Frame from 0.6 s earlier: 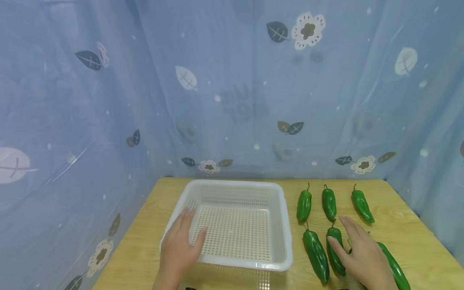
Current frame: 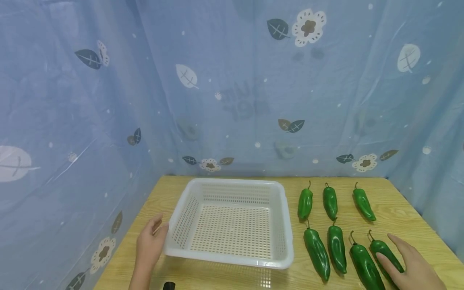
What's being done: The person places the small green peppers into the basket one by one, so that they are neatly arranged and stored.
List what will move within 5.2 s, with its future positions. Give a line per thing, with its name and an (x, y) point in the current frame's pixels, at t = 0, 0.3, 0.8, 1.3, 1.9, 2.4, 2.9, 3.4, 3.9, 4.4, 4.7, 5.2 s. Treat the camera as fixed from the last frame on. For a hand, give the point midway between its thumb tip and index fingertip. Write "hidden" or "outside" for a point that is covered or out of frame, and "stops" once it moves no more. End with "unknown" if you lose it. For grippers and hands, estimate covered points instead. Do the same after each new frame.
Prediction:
left hand: (163, 219) (169, 216) (176, 215) (176, 217) stops
right hand: (385, 245) (395, 253) (398, 255) (396, 257) (387, 254) (378, 248) (373, 247) (372, 248) (372, 249) (374, 247) (376, 241) (373, 231)

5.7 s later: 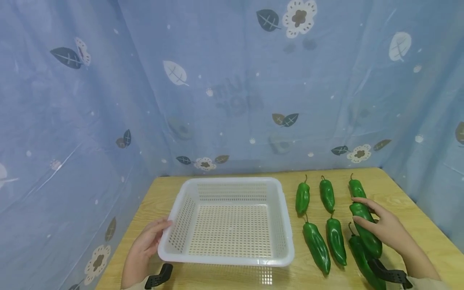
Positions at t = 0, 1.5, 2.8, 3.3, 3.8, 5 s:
green pepper: (366, 229) (317, 204) (280, 199) (270, 200) (258, 200) (227, 199)
right hand: (356, 208) (306, 185) (269, 183) (258, 184) (248, 184) (218, 184)

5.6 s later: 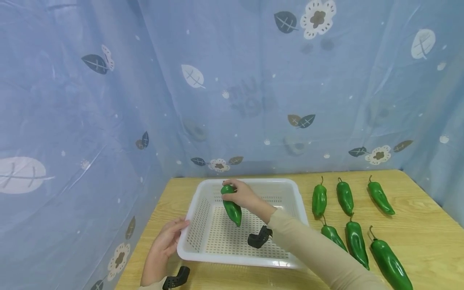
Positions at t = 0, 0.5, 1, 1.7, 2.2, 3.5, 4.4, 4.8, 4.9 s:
green pepper: (231, 205) (224, 211) (218, 216) (216, 219) (214, 221) (212, 228) stops
right hand: (222, 191) (215, 199) (211, 206) (209, 209) (209, 213) (207, 217) (212, 211) (221, 201) (223, 198)

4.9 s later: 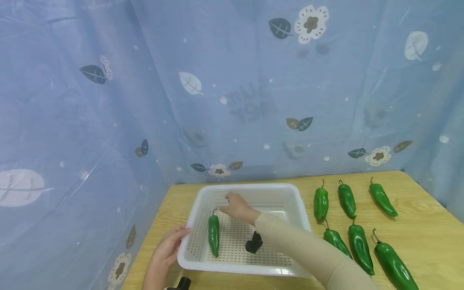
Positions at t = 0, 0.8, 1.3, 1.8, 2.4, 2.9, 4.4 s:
right hand: (224, 204) (240, 189) (261, 177) (294, 171) (341, 194) (372, 208) (382, 243)

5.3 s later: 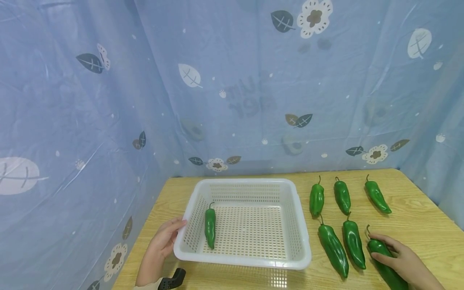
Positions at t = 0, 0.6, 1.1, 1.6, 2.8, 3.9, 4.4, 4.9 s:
green pepper: (386, 263) (388, 264) (388, 263) (387, 258) (354, 239) (322, 216) (307, 207) (292, 202)
right hand: (371, 242) (373, 242) (374, 240) (374, 234) (345, 216) (314, 195) (298, 187) (282, 182)

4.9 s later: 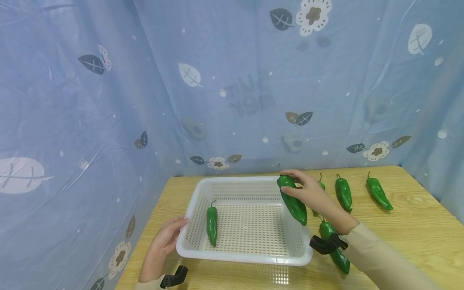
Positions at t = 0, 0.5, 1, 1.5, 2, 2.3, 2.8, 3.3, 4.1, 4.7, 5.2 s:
green pepper: (292, 200) (279, 196) (263, 199) (248, 201) (237, 205) (234, 206) (229, 213) (224, 219) (222, 224) stops
right hand: (283, 180) (271, 178) (255, 183) (240, 187) (229, 191) (226, 193) (222, 201) (217, 207) (216, 211) stops

